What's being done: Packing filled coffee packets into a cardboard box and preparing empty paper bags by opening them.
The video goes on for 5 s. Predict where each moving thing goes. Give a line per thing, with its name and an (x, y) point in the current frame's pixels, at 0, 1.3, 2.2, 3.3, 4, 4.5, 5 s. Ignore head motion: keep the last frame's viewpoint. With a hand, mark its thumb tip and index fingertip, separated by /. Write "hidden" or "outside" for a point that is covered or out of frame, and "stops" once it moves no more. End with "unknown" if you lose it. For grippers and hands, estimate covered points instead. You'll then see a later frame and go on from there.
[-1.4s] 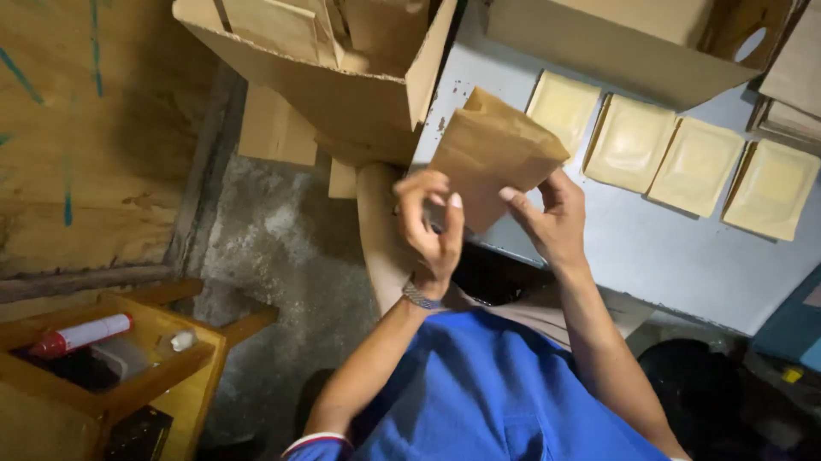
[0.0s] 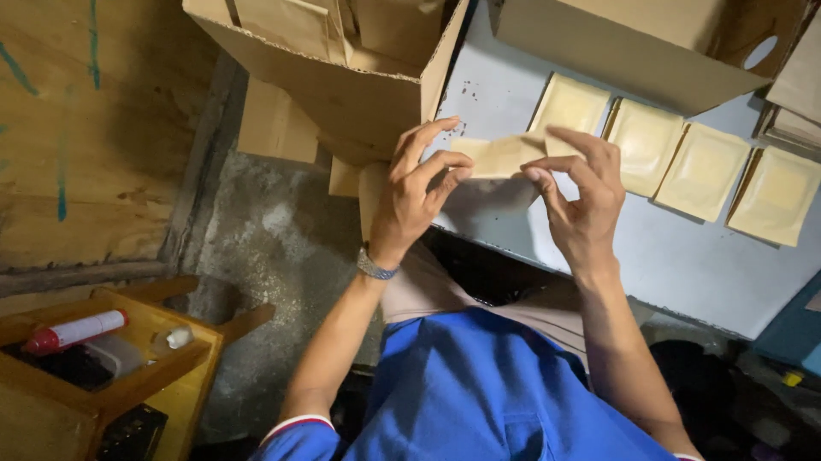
filled brown paper bag: (500, 156) outside (376, 43) (387, 26) stops
left hand: (468, 168)/(468, 166) outside (334, 51)/(330, 18) outside (522, 150)/(527, 144) (538, 179)/(540, 170) (524, 181)/(527, 176)
right hand: (532, 163)/(532, 161) outside (402, 54)/(414, 39) outside (708, 137)/(701, 140) (788, 87)/outside outside

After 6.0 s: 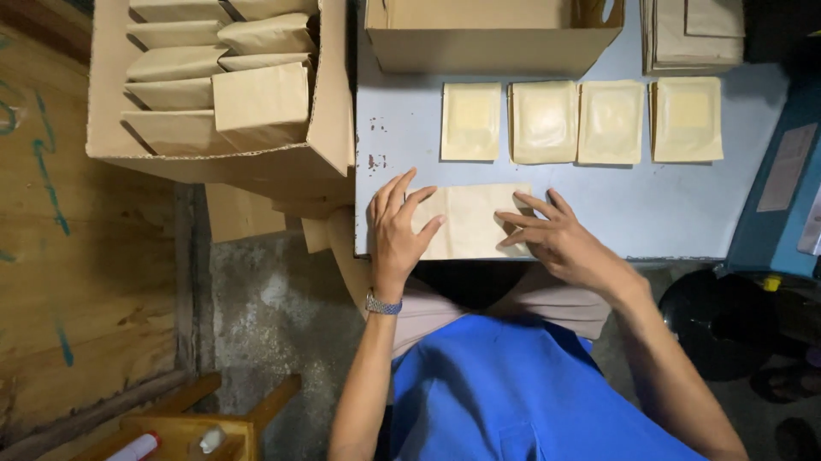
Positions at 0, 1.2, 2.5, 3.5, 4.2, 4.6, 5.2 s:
stack of yellow coffee packets: (543, 122) (539, 126) (537, 132) (448, 197) (440, 205) (425, 214) (411, 219)
left hand: (445, 219)/(432, 192) (437, 211)/(425, 188) (429, 208)/(420, 189) (465, 195)/(425, 144) (413, 196)/(398, 161) (377, 200)/(380, 176) (374, 212)/(372, 181)
right hand: (537, 253)/(505, 246) (544, 144)/(530, 88) (541, 151)/(550, 112) (473, 242)/(470, 200) (457, 238)/(461, 203) (452, 132)/(505, 94) (454, 153)/(496, 99)

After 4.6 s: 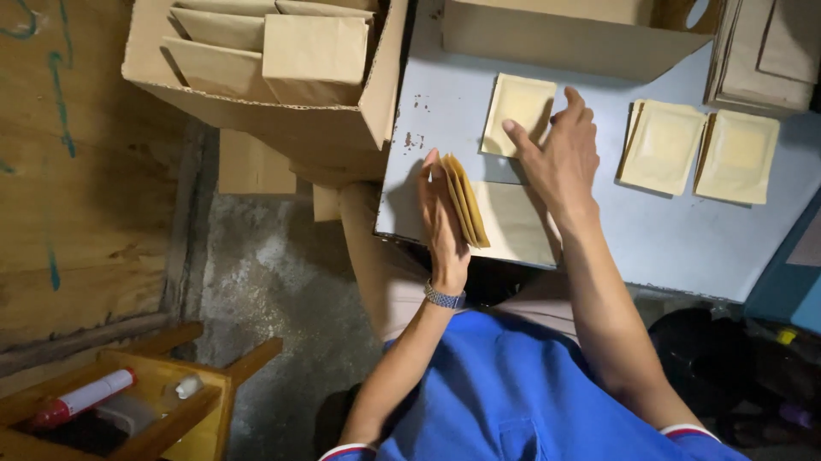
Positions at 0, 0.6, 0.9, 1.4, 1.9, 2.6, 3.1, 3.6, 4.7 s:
stack of yellow coffee packets: (466, 201) (439, 210) (432, 218) (414, 205) (417, 181) (383, 181) (396, 179) (400, 178) (411, 162)
stack of yellow coffee packets: (517, 115) (520, 117) (512, 112) (500, 122) (458, 164) (452, 186) (457, 183) (454, 182) hidden
left hand: (421, 177)/(423, 153) (417, 189)/(417, 156) (413, 192)/(416, 158) (403, 186)/(401, 157) (407, 169)/(398, 146) (406, 175)/(402, 132) (403, 171)/(400, 137) (402, 168)/(401, 137) (422, 167)/(421, 131)
right hand: (508, 121)/(570, 91) (499, 144)/(554, 96) (482, 120)/(548, 92) (498, 119)/(517, 112) (457, 172)/(464, 144) (459, 182)/(455, 146) (461, 178)/(477, 157) (453, 189)/(458, 170) (454, 255)/(467, 136)

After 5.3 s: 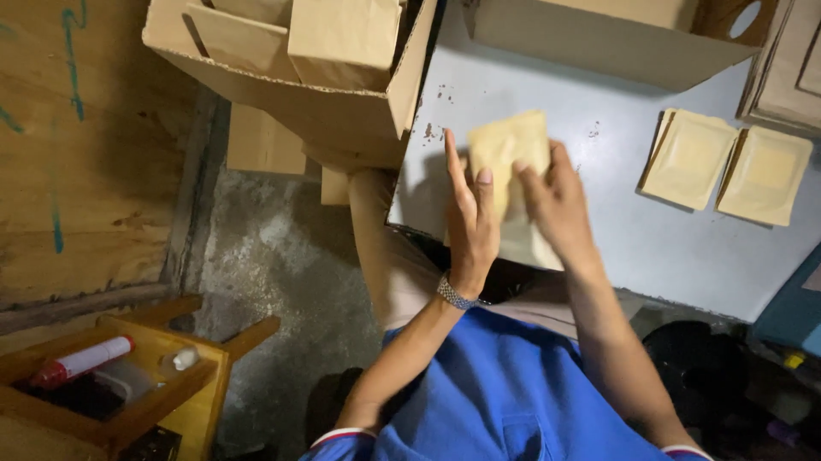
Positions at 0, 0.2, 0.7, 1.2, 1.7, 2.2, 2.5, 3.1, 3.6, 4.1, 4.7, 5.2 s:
brown paper bag: (521, 241) (521, 241) (526, 216) (491, 165) (504, 155) (498, 142) (509, 157) (503, 172) (516, 191) (543, 187) (512, 176) (492, 146)
stack of yellow coffee packets: (508, 158) (564, 128) (579, 127) stops
left hand: (485, 171)/(450, 133) (540, 225)/(508, 162) (490, 229)/(502, 220) (463, 185)/(411, 174) (418, 191)/(374, 147) (427, 185)/(410, 179) (431, 186)/(419, 179) (407, 183)/(397, 171) (411, 185)/(409, 177) (435, 175)/(419, 156) (478, 136)/(487, 136) (443, 122)/(476, 113)
right hand: (519, 160)/(526, 141) (572, 120)/(592, 100) (595, 118)/(624, 93) (517, 187)/(534, 163) (552, 158)/(587, 138) (564, 137)/(582, 141) (551, 151)/(559, 142) (572, 195)/(549, 174) (563, 218)/(542, 179) (527, 220)/(516, 188) (507, 219)/(512, 207) (594, 129)/(644, 107)

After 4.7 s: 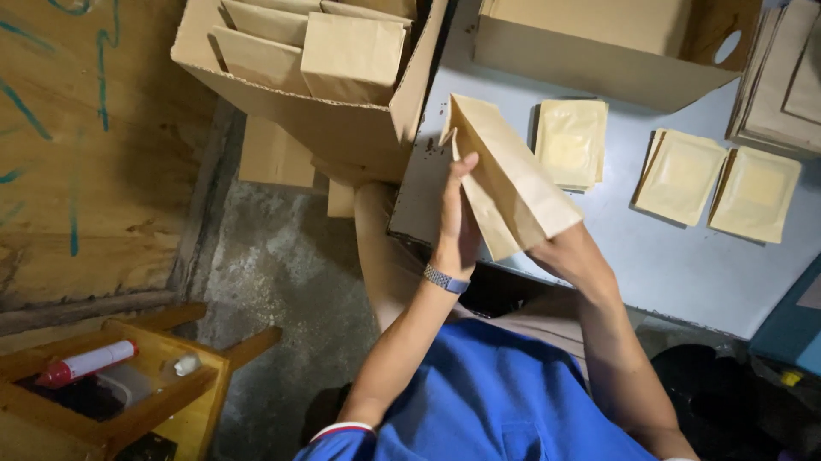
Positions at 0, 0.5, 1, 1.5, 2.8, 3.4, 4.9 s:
brown paper bag: (507, 179) (488, 152) (487, 147) (490, 145) (491, 141) (496, 144) (531, 163)
stack of yellow coffee packets: (571, 143) (571, 143) (567, 122) (573, 132) (587, 189) (583, 184) (540, 215)
left hand: (476, 142)/(488, 145) (444, 130)/(476, 123) (444, 119)/(475, 113) (449, 121)/(476, 112) (453, 122)/(472, 111) (484, 159)/(452, 123) (491, 138)/(539, 151)
right hand: (503, 222)/(508, 211) (588, 140)/(637, 120) (540, 144)/(606, 110) (575, 173)/(597, 125) (597, 201)/(605, 192) (597, 197)/(591, 178) (545, 240)/(538, 205)

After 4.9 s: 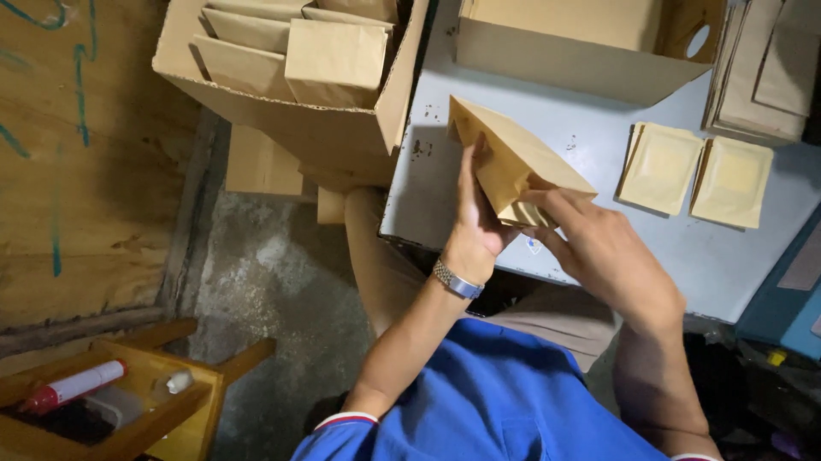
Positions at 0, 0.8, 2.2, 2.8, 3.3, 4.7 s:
brown paper bag: (516, 160) (525, 171) (548, 114) (526, 149) (498, 196) (510, 167)
stack of yellow coffee packets: (526, 209) hidden hidden hidden (489, 188) hidden
left hand: (475, 138)/(523, 148) (504, 156)/(556, 162) (549, 131)/(547, 164) (496, 151)/(503, 167) (467, 229)/(471, 255) (466, 173)/(446, 151)
right hand: (533, 234)/(525, 201) (553, 214)/(559, 217) (573, 117)/(578, 120) (555, 134)/(550, 118) (567, 170)/(549, 141) (520, 175)/(560, 144)

